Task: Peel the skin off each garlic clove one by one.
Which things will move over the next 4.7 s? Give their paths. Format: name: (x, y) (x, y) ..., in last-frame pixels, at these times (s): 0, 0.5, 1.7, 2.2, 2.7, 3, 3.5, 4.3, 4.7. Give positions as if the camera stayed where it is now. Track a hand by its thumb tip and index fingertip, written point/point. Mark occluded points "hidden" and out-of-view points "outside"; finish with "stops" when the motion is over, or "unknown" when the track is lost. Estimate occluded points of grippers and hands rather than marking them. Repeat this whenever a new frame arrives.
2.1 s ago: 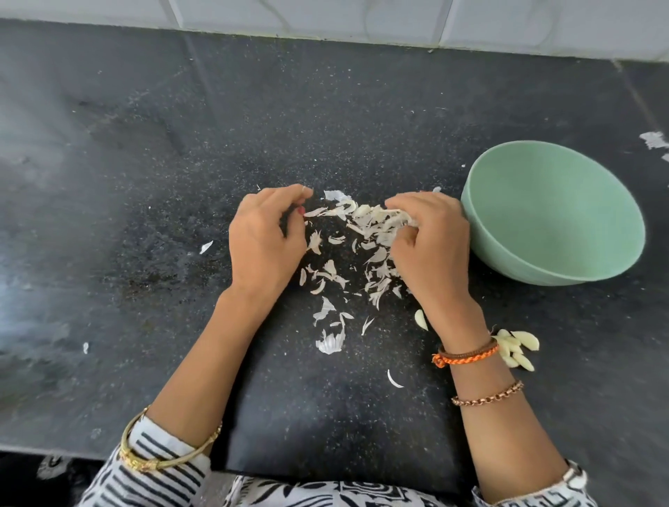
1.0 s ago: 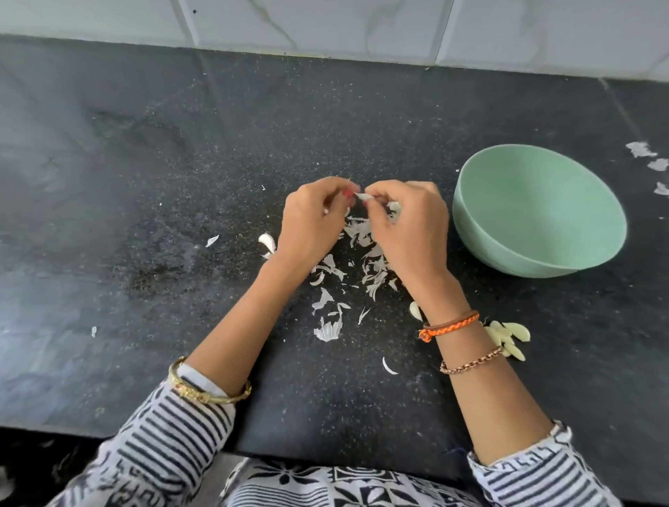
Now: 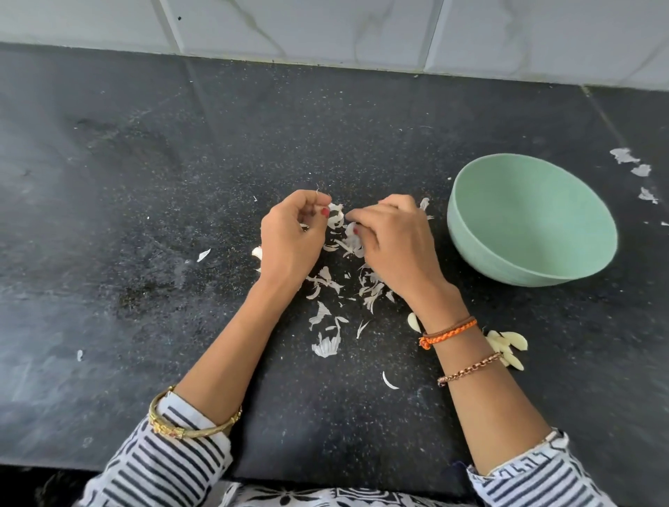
small garlic clove: (351, 227) (349, 240) (353, 210) (351, 217) (365, 197) (355, 207) (353, 213) (361, 198) (352, 208)
left hand: (320, 207)/(330, 201) (324, 210)/(333, 203) (346, 211)/(347, 201) (339, 222)/(336, 209) (337, 217)/(332, 206) (346, 203)/(357, 209) (343, 214)/(347, 220) (341, 196)/(335, 232) (341, 201)/(352, 205)
right hand: (359, 225)/(348, 218) (347, 235)/(348, 230) (351, 208)/(353, 198) (356, 216)/(358, 216) (363, 191)/(364, 184) (356, 198)/(355, 193) (358, 202)/(356, 202) (366, 195)/(359, 185) (358, 206)/(358, 193)

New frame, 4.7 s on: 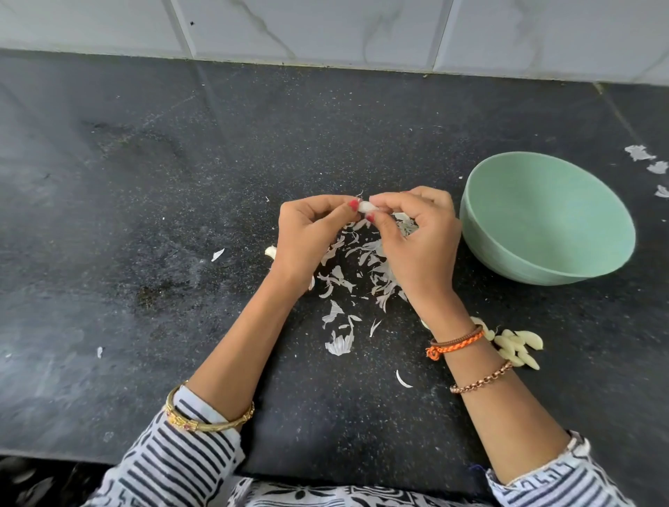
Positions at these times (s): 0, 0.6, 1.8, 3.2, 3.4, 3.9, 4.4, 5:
small garlic clove: (365, 207) (364, 211) (368, 205) (358, 213) (361, 203) (364, 212) (362, 217) (380, 189)
left hand: (353, 200)/(364, 204) (359, 213)/(366, 219) (361, 210)/(368, 214) (347, 207)/(352, 210) (334, 204)/(335, 222) (358, 209)/(365, 207) (364, 215)/(366, 217) (370, 204)/(370, 209)
right hand: (370, 205)/(370, 192) (370, 206)/(367, 201) (380, 203)/(370, 191) (365, 200)/(359, 200) (367, 193)/(363, 189) (368, 203)/(361, 201) (364, 212)/(361, 208) (385, 185)/(371, 175)

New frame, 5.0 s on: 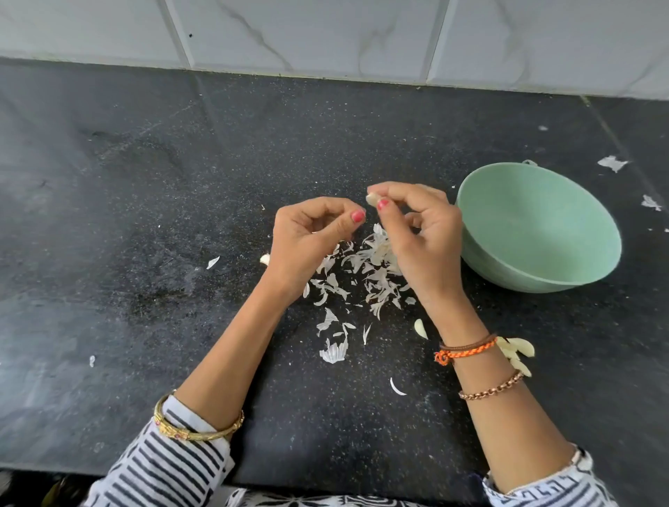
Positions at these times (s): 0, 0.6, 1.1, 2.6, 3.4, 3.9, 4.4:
small garlic clove: (373, 199) (350, 218) (354, 222) (358, 222) (356, 213) (358, 222) (360, 230)
left hand: (364, 213)/(363, 217) (345, 212)/(350, 213) (348, 224)/(350, 209) (351, 212)/(364, 215) (334, 209)/(342, 226) (354, 216)/(354, 217) (355, 225)/(349, 238)
right hand: (378, 195)/(364, 185) (359, 214)/(357, 214) (366, 210)/(363, 223) (366, 216)/(358, 214) (361, 206)/(355, 199) (366, 216)/(356, 210) (368, 227)/(361, 214)

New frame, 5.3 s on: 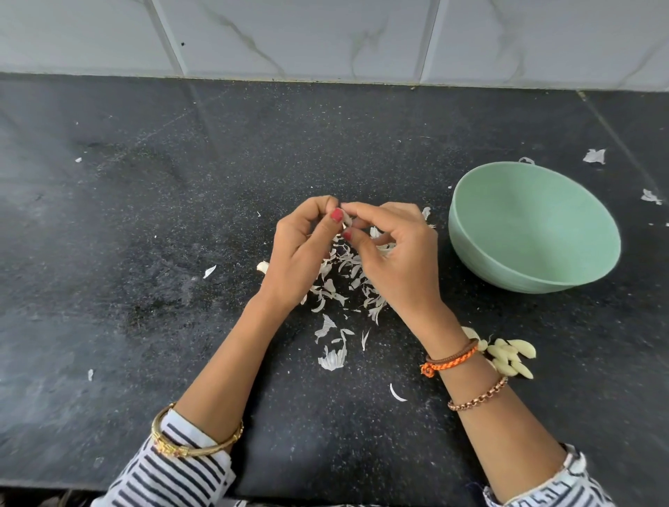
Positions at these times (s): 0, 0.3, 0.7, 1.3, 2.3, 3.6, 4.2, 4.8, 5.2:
small garlic clove: (346, 220) (344, 220) (356, 219) (356, 214) (357, 224) (341, 221) (359, 207) (354, 218) (356, 224)
left hand: (339, 211)/(345, 218) (337, 212)/(339, 221) (351, 220)/(345, 210) (351, 211)/(353, 209) (350, 218)/(350, 234) (337, 209)/(341, 229) (333, 202)/(337, 227) (344, 212)/(355, 212) (344, 220)/(356, 222)
right hand: (347, 223)/(340, 198) (344, 216)/(337, 203) (358, 218)/(350, 215) (358, 215)/(360, 198) (354, 215)/(356, 204) (346, 216)/(347, 213) (363, 203)/(358, 204) (364, 212)/(355, 205) (364, 213)/(358, 211)

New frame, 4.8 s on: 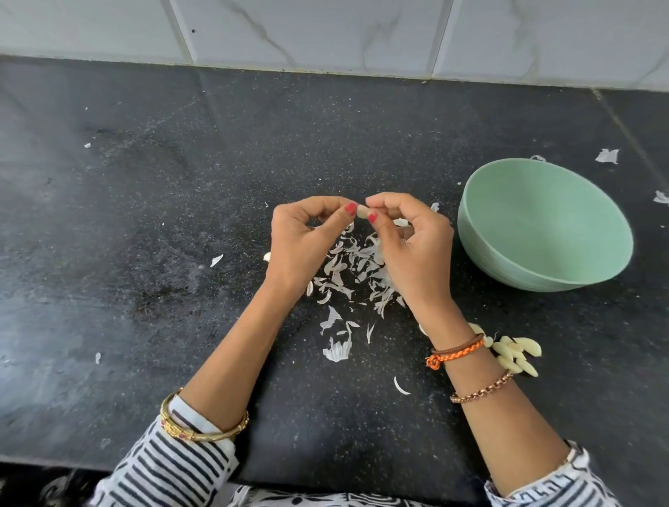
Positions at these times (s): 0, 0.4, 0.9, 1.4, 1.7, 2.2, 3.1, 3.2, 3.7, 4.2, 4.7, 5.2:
small garlic clove: (363, 211) (364, 217) (367, 220) (368, 205) (369, 212) (362, 217) (359, 211) (365, 213) (368, 218) (339, 194) (351, 206) (367, 211)
left hand: (354, 205)/(364, 205) (353, 213)/(365, 215) (357, 217)/(362, 226) (354, 215)/(351, 230) (349, 193)/(353, 217) (358, 214)/(360, 213) (351, 203)/(355, 204) (357, 205)/(361, 207) (362, 206)/(363, 228) (331, 187)/(340, 192) (343, 198)/(352, 203) (360, 208)/(368, 195)
right hand: (373, 205)/(364, 197) (373, 206)/(368, 203) (379, 207)/(372, 211) (373, 204)/(373, 197) (378, 209)/(368, 203) (368, 213)/(360, 213) (355, 210)/(361, 215) (360, 209)/(365, 219) (379, 208)/(370, 221) (389, 212)/(372, 192) (364, 211)/(359, 204) (372, 205)/(367, 205)

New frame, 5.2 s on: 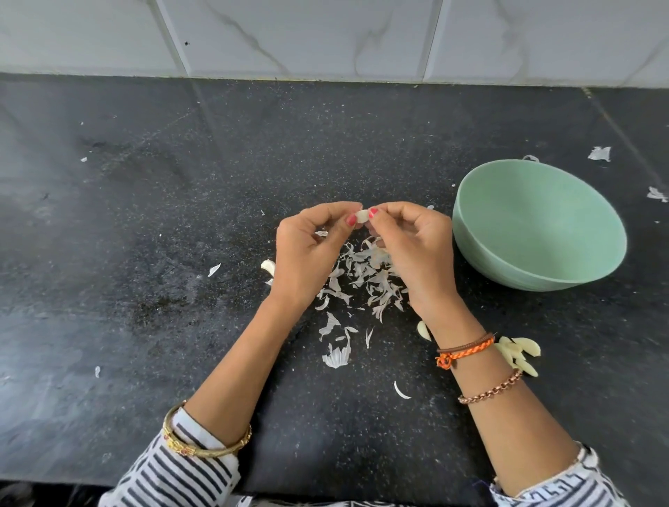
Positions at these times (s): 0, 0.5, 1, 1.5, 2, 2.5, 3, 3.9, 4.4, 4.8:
left hand: (354, 213)/(362, 201) (350, 220)/(353, 218) (345, 219)/(349, 226) (370, 215)/(365, 216) (359, 224)/(356, 229) (351, 212)/(348, 215) (351, 213)/(360, 209) (358, 223)/(366, 227) (348, 211)/(354, 218) (351, 214)/(354, 220)
right hand: (367, 210)/(361, 211) (363, 216)/(361, 219) (360, 222)/(358, 228) (370, 214)/(366, 216) (364, 219)/(362, 222) (369, 214)/(366, 214) (359, 215)/(360, 209) (367, 218)/(364, 212) (357, 213)/(360, 197) (363, 211)/(357, 205)

